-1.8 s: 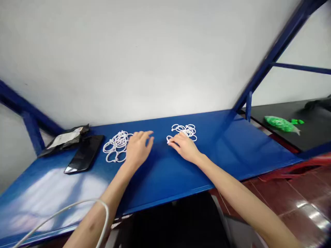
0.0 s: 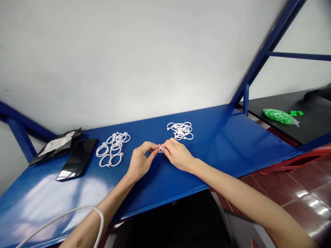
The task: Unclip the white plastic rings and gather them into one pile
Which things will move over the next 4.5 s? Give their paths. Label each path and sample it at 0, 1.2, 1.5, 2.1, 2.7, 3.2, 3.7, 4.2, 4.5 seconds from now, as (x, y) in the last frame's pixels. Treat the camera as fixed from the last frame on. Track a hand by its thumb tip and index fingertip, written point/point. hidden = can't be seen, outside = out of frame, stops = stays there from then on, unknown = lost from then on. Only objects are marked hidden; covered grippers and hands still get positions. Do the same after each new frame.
white plastic ring: (161, 149) (179, 132) hidden hidden hidden hidden hidden hidden hidden
white plastic ring: hidden (129, 132) (159, 142) (161, 147) (160, 150) (179, 130) hidden hidden hidden
white plastic ring: (126, 138) (126, 138) (126, 138) (126, 138) (126, 138) (144, 140) (164, 143) (160, 146) (162, 148)
left hand: (159, 148)/(160, 149) (129, 136)/(129, 137) (155, 146)/(155, 147) (160, 145)/(159, 145) (159, 151)/(160, 153) (133, 140)/(131, 138) (161, 150)/(163, 150) (157, 145)/(158, 144) (159, 147)/(160, 148)
right hand: (162, 148)/(161, 151) (174, 133)/(172, 133) (166, 141)/(161, 135) (162, 144)/(160, 145) (161, 151)/(161, 153) (176, 131)/(174, 130) (165, 140)/(163, 139) (162, 145)/(161, 146) (162, 146)/(161, 149)

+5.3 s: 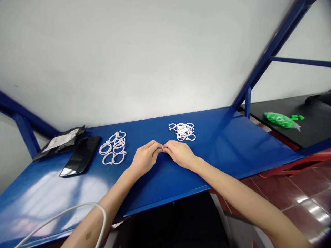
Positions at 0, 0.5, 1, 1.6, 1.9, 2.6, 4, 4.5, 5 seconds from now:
white plastic ring: (163, 148) (182, 132) hidden hidden hidden hidden hidden hidden hidden
white plastic ring: hidden hidden (160, 141) (162, 145) (162, 149) (163, 153) hidden hidden hidden
left hand: (161, 148)/(163, 149) (127, 142)/(124, 141) (162, 148)/(164, 147) (163, 147)/(162, 144) (161, 145)/(162, 146) (162, 149)/(162, 153) (162, 146)/(162, 144) (162, 145)/(162, 146) (159, 148)/(162, 152)
right hand: (163, 149)/(164, 150) (180, 132)/(179, 131) (166, 144)/(164, 144) (166, 144)/(165, 145) (164, 148)/(163, 148) (165, 152)/(163, 155) (167, 143)/(164, 141) (166, 146)/(164, 147) (165, 149)/(164, 152)

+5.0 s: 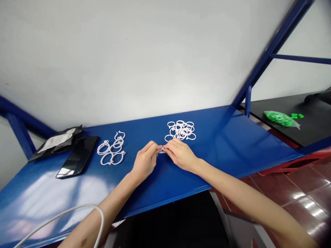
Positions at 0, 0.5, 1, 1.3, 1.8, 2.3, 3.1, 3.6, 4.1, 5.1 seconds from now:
white plastic ring: (162, 150) (162, 151) (180, 130) hidden hidden hidden hidden hidden hidden hidden
white plastic ring: (117, 144) (117, 144) (122, 142) (124, 141) (128, 139) (153, 140) (161, 147) (167, 140) (169, 137) (163, 147)
white plastic ring: (116, 148) (116, 148) (121, 146) (124, 145) (128, 143) (150, 142) (158, 148) (158, 144) (143, 141) (142, 143)
left hand: (158, 148)/(161, 152) (158, 149)/(161, 153) (128, 138)/(123, 136) (127, 140)/(125, 137) (127, 138)/(129, 137) (151, 142)/(155, 139) (161, 152)/(162, 143) (156, 146)/(157, 142) (142, 144)/(146, 142) (161, 146)/(161, 146)
right hand: (164, 148)/(163, 151) (163, 150)/(163, 153) (176, 131)/(175, 131) (175, 133)/(174, 134) (171, 137)/(170, 138) (166, 145)/(164, 144) (162, 147)/(163, 147) (169, 135)/(171, 141) (171, 133)/(172, 137) (163, 146)/(163, 146)

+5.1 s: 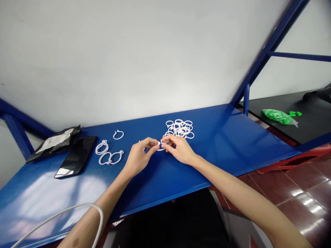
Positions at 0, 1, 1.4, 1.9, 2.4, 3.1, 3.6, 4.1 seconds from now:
white plastic ring: (161, 146) (167, 139) (178, 132) hidden hidden hidden hidden hidden
white plastic ring: (140, 142) (141, 142) (142, 142) (159, 147) (161, 149) (168, 138) hidden hidden
white plastic ring: (118, 135) (118, 135) (118, 135) (118, 135) (118, 135) (118, 135) (144, 135) (161, 144)
left hand: (159, 145)/(159, 145) (154, 142)/(151, 137) (141, 144)/(144, 142) (159, 145)/(159, 141) (160, 145)/(160, 145) (147, 138)/(145, 134) (144, 141)/(146, 142) (158, 144)/(159, 141)
right hand: (161, 145)/(161, 145) (165, 140)/(164, 140) (174, 132)/(173, 132) (163, 145)/(162, 145) (162, 145)/(163, 147) (167, 138)/(168, 139) (169, 136)/(170, 137) (164, 141)/(163, 141)

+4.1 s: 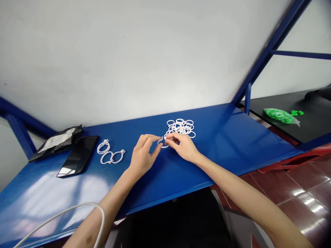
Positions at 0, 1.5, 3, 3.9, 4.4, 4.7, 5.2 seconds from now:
white plastic ring: (107, 158) (107, 158) (160, 152) (183, 128) hidden hidden hidden
white plastic ring: (117, 157) (117, 157) (117, 157) (139, 148) (142, 144) (155, 147) (161, 148)
left hand: (160, 143)/(161, 140) (156, 141)/(156, 137) (159, 151)/(161, 153) (146, 147)/(145, 142) (141, 150)/(145, 144) (153, 151)/(156, 147) (159, 147)/(157, 146)
right hand: (166, 141)/(165, 141) (166, 141)/(166, 141) (162, 150)/(162, 153) (179, 127)/(177, 125) (167, 141)/(166, 143) (162, 151)/(160, 146) (161, 147)/(161, 147)

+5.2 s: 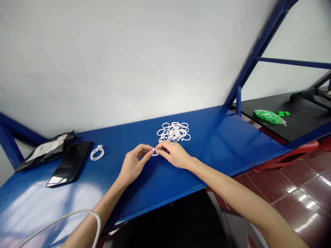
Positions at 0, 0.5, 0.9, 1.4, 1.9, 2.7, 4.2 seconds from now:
white plastic ring: (155, 152) (154, 154) (155, 156) (174, 134) hidden hidden hidden
white plastic ring: (97, 152) (97, 152) (97, 152) (118, 149) (134, 145) (153, 153) (169, 137)
white plastic ring: (97, 155) (97, 155) (97, 155) (117, 151) (133, 148) (133, 147) (145, 146)
left hand: (154, 151)/(152, 150) (155, 153)/(154, 153) (155, 156)/(155, 157) (113, 147)/(108, 149) (133, 147)/(133, 148) (152, 151)/(151, 152) (145, 150)/(145, 152)
right hand: (156, 151)/(156, 151) (155, 153)/(156, 155) (156, 156)/(155, 158) (171, 134)/(170, 133) (162, 144)/(161, 142) (155, 151)/(154, 151) (165, 137)/(162, 135)

